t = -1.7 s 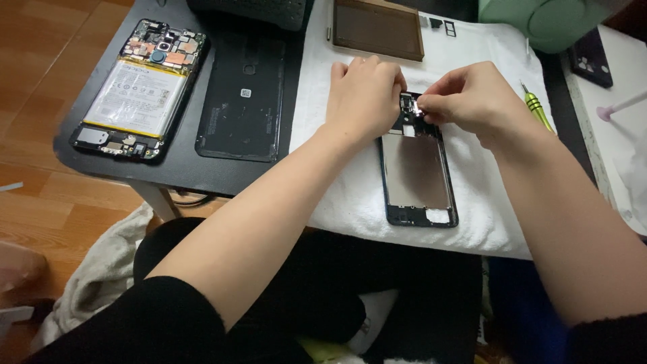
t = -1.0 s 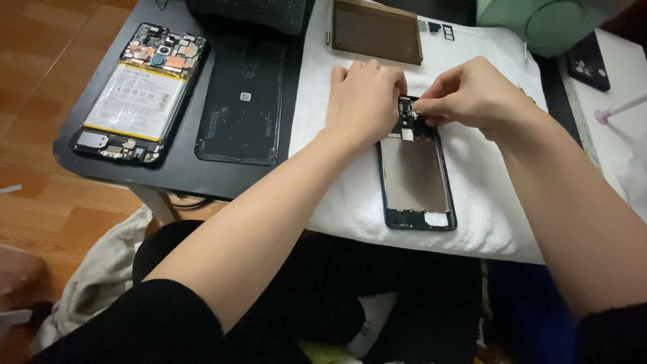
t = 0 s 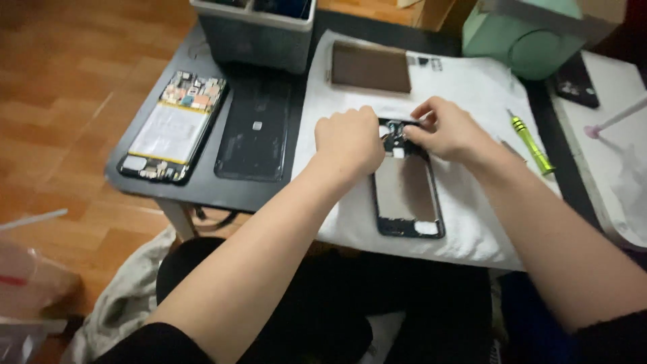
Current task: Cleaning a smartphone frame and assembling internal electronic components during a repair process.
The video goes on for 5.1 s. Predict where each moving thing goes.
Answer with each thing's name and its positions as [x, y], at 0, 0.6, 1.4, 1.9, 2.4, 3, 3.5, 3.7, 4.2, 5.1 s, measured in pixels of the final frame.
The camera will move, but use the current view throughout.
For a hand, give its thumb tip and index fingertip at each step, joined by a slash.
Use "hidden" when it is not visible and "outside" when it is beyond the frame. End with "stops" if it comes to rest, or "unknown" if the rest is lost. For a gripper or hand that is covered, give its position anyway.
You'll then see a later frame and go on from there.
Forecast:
black smartphone frame: [406, 179] [385, 165] [399, 154] stops
slim silver screwdriver: [514, 151] [514, 151] hidden hidden hidden [520, 155] [499, 145] [486, 151] [483, 151] [514, 135]
left hand: [374, 139]/[364, 132] [380, 111]/[375, 112] [426, 142]/[425, 132] [430, 159]/[427, 130] [432, 161]/[434, 124] [417, 131]/[419, 118] [372, 83]/[393, 79] [381, 80]/[388, 86] [392, 86]/[388, 83] [406, 74]/[405, 76]
right hand: [407, 132]/[416, 118] [420, 130]/[427, 126] [444, 166]/[461, 180] [444, 168]/[471, 183] [453, 167]/[468, 174] [513, 150]/[522, 143] [494, 144]/[492, 146] [479, 151]/[479, 151] [476, 150]/[476, 153] [514, 120]/[505, 137]

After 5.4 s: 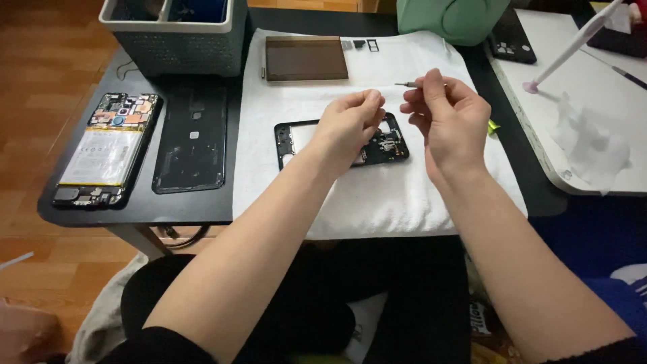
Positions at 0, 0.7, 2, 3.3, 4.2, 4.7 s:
slim silver screwdriver: [421, 85] [420, 89] [423, 96] [421, 96] [422, 87] [456, 99]
left hand: [379, 92]/[381, 97] [393, 87]/[397, 93] [391, 95]/[400, 102] [392, 97]/[399, 102] [384, 90]/[392, 99] [420, 101]/[418, 107]
right hand: [429, 69]/[415, 85] [428, 68]/[413, 86] [429, 84]/[410, 94] [429, 79]/[409, 93] [427, 73]/[410, 85] [459, 84]/[439, 95]

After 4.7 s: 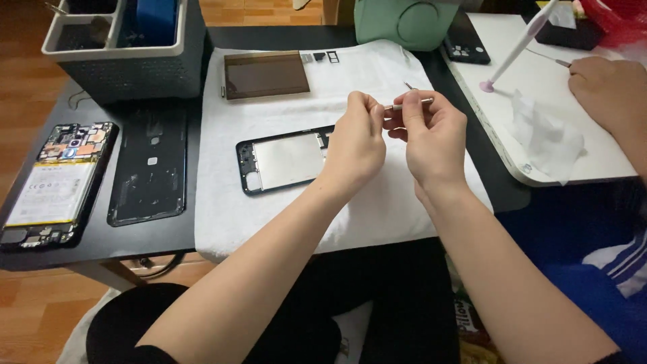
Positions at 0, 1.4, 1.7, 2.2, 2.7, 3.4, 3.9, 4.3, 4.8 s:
slim silver screwdriver: [409, 104] [405, 106] [402, 107] [394, 113] [383, 115] stops
left hand: [377, 109]/[377, 115] [369, 109]/[370, 112] [366, 113]/[366, 117] [361, 120]/[358, 124] [352, 125]/[349, 127] [354, 125]/[348, 130] [352, 126]/[357, 119] stops
right hand: [411, 90]/[393, 102] [409, 91]/[390, 105] [404, 89]/[386, 106] [394, 98]/[378, 116] [380, 99]/[367, 117] [379, 100]/[368, 114] [387, 98]/[373, 113] stops

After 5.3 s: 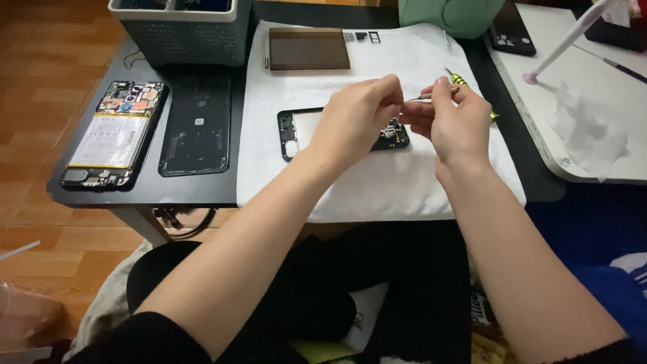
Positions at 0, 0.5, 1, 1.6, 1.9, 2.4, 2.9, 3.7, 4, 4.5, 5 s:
black smartphone frame: [326, 131] [326, 131] [326, 131] [326, 131] [326, 131] [326, 131] [326, 131] [339, 130] stops
slim silver screwdriver: [431, 95] [432, 101] [423, 89] [420, 92] [421, 96] [422, 94] [423, 99] [416, 114] [412, 114] [408, 115] [406, 116]
left hand: [394, 108]/[399, 103] [397, 107]/[399, 106] [396, 109]/[390, 108] [397, 108]/[394, 106] [395, 113]/[392, 112] [401, 109]/[390, 105] [377, 111]/[375, 108] [371, 149]/[385, 140] stops
right hand: [445, 80]/[424, 94] [443, 85]/[423, 99] [427, 67]/[412, 90] [422, 73]/[408, 96] [419, 77]/[407, 99] [425, 78]/[413, 99] [416, 81]/[413, 102] [405, 103]/[404, 114] [401, 100]/[400, 115] stops

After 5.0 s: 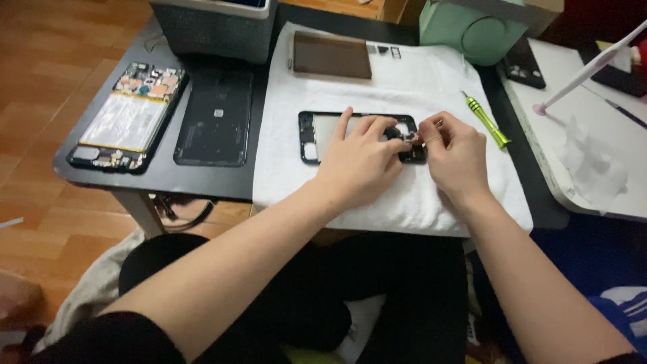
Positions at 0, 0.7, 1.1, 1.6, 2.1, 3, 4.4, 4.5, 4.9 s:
black smartphone frame: [361, 139] [358, 144] [357, 143] [356, 142] [354, 143] stops
right hand: [421, 119]/[419, 134] [423, 123]/[419, 140] [423, 122]/[419, 137] [431, 117]/[427, 130] [426, 119]/[422, 134] [421, 124]/[419, 138] [420, 135]/[431, 133] [417, 134]/[435, 135] [415, 130]/[440, 141]

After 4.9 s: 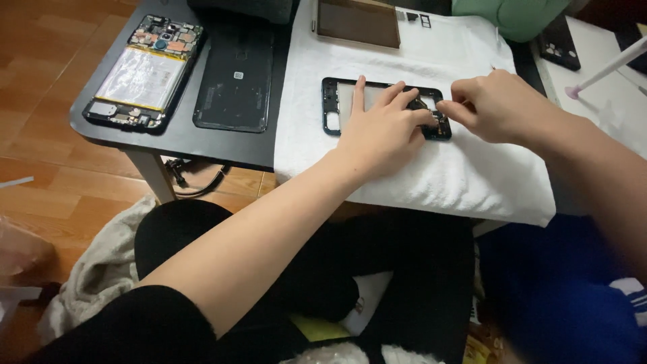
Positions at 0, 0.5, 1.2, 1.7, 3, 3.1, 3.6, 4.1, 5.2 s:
slim silver screwdriver: [454, 104] [472, 105] [467, 107] [466, 108] [453, 104] [459, 103] [459, 103] [455, 106] [456, 99]
right hand: [443, 105]/[468, 119] [461, 102]/[462, 112] [452, 100]/[461, 124] [451, 100]/[463, 125] [448, 109]/[447, 109] [450, 109]/[448, 101] [452, 113]/[449, 101] [450, 112]/[449, 115] [445, 108]/[451, 107]

